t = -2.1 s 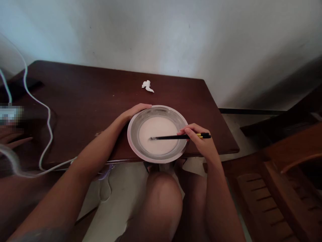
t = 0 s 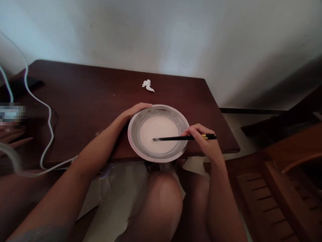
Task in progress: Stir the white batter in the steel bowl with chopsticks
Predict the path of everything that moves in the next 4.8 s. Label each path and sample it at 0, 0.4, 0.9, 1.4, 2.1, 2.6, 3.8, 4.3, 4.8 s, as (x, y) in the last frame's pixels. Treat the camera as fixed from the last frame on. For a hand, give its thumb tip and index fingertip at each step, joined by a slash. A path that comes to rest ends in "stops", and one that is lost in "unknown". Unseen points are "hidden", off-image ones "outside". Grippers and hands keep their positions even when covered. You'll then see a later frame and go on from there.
black chopsticks with gold bands: (185, 138) (186, 134) (198, 136) (184, 138) (186, 138) (195, 132) (197, 133) (194, 139) (183, 133)
right hand: (192, 128)/(189, 134) (192, 127)/(188, 131) (202, 121)/(197, 128) (191, 128)/(188, 133) (196, 126)/(192, 132) (198, 124)/(193, 130) (200, 123)/(195, 129) (198, 124)/(193, 131) (191, 126)/(187, 131)

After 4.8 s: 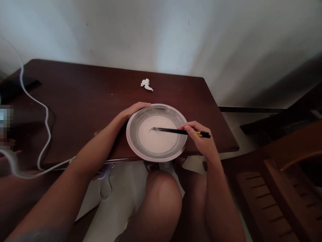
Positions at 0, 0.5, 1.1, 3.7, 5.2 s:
black chopsticks with gold bands: (182, 132) (195, 133) (184, 130) (195, 130) (197, 132)
right hand: (189, 125)/(186, 131) (197, 121)/(193, 128) (189, 125)/(185, 130) (199, 120)/(194, 127) (199, 119)/(195, 126)

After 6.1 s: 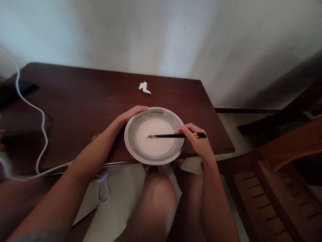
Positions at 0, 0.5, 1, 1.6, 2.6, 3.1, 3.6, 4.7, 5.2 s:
black chopsticks with gold bands: (178, 136) (187, 131) (193, 137) (178, 135) (192, 136) (183, 139) (176, 136) (174, 138) (175, 132)
right hand: (184, 128)/(181, 134) (191, 124)/(186, 128) (197, 123)/(193, 126) (183, 130)/(180, 128) (193, 122)/(189, 128) (188, 128)/(184, 132) (184, 128)/(180, 132) (182, 129)/(179, 134) (181, 129)/(177, 134)

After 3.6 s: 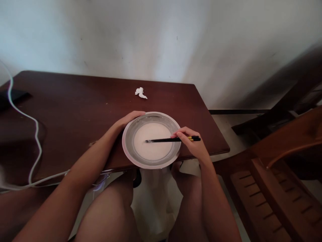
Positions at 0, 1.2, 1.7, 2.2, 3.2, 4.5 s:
black chopsticks with gold bands: (173, 140) (172, 141) (172, 136) (180, 131) (174, 137) (181, 134)
right hand: (180, 132)/(177, 136) (179, 132)/(176, 137) (177, 132)/(174, 137) (183, 125)/(180, 130) (182, 127)/(181, 135) (187, 129)/(183, 134)

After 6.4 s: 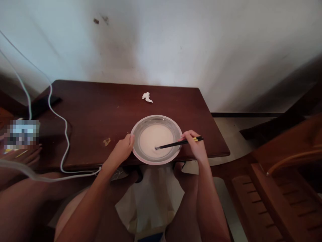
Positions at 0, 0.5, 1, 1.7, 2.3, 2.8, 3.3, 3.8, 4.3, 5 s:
black chopsticks with gold bands: (179, 143) (175, 141) (183, 136) (173, 142) (185, 138) (184, 141) (183, 142) (172, 136) (180, 129) (172, 143)
right hand: (185, 131)/(183, 137) (183, 132)/(181, 137) (187, 129)/(183, 136) (179, 133)/(177, 139) (189, 128)/(185, 133) (189, 129)/(185, 135) (188, 129)/(185, 135) (178, 126)/(176, 131) (182, 120)/(180, 127) (177, 133)/(174, 138)

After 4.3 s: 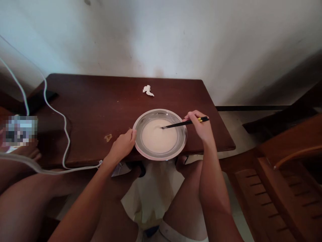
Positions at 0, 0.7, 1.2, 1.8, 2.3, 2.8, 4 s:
black chopsticks with gold bands: (185, 123) (176, 138) (183, 134) (187, 144) (182, 139) (192, 142) (194, 144)
left hand: (135, 132)/(135, 139) (136, 133)/(135, 137) (138, 141)/(140, 139) (135, 137)/(134, 143) (135, 138)/(133, 143) (137, 140)/(133, 143) (134, 134)/(137, 139)
right hand: (187, 113)/(184, 121) (182, 128)/(179, 133) (187, 128)/(184, 134) (192, 135)/(188, 140) (186, 136)/(183, 139) (196, 133)/(191, 138) (197, 134)/(193, 139)

